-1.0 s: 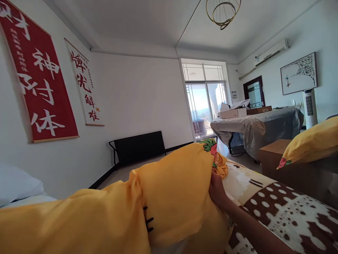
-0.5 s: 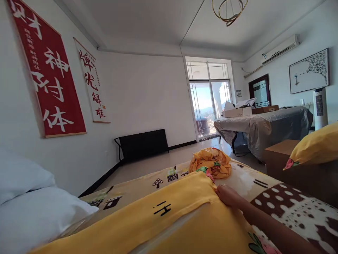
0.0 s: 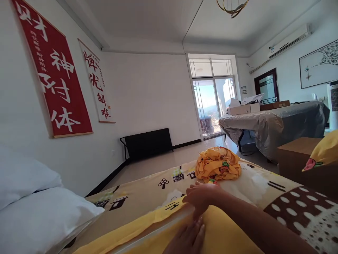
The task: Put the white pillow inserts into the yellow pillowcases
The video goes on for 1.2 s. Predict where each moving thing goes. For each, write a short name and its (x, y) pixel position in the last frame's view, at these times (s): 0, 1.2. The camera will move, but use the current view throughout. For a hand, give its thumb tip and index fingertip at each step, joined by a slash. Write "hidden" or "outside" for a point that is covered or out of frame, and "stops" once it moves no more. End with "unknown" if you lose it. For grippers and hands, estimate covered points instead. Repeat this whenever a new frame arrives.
white pillow insert: (151, 234) (165, 231)
left hand: (201, 245)/(209, 228) (220, 212)/(215, 202)
right hand: (195, 217)/(185, 204) (215, 191)/(210, 186)

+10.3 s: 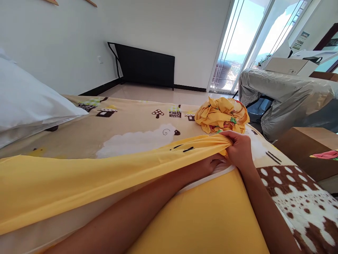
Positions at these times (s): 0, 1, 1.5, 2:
left hand: (226, 162)/(232, 167) (223, 159)/(226, 152) (219, 157)/(222, 146) (221, 152)/(229, 141)

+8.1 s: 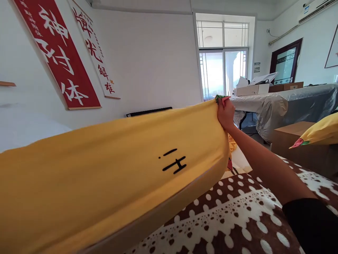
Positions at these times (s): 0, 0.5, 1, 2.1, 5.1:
yellow pillowcase with Hi print: (124, 176) (138, 180) (159, 175) (154, 154) (152, 173)
white pillow insert: (153, 217) (159, 203) (180, 195) (175, 170) (201, 158)
right hand: (212, 101)/(214, 109) (210, 113)/(217, 120) (219, 135)/(214, 134) (215, 159)/(218, 169) (202, 177)/(197, 175)

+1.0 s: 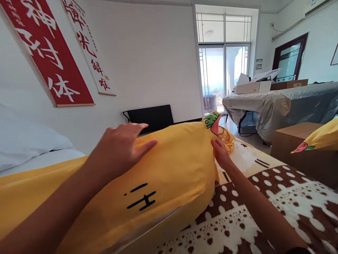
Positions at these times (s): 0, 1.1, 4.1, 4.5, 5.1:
yellow pillowcase with Hi print: (135, 190) (126, 166) (129, 185) (131, 180) (129, 188)
white pillow insert: (148, 229) (141, 196) (182, 173) (182, 173) (179, 208)
left hand: (153, 140)/(145, 128) (149, 103)/(122, 116) unknown
right hand: (212, 141)/(206, 138) (207, 167)/(211, 177) (190, 189)/(185, 187) (191, 194)/(191, 194) (201, 202)/(199, 202)

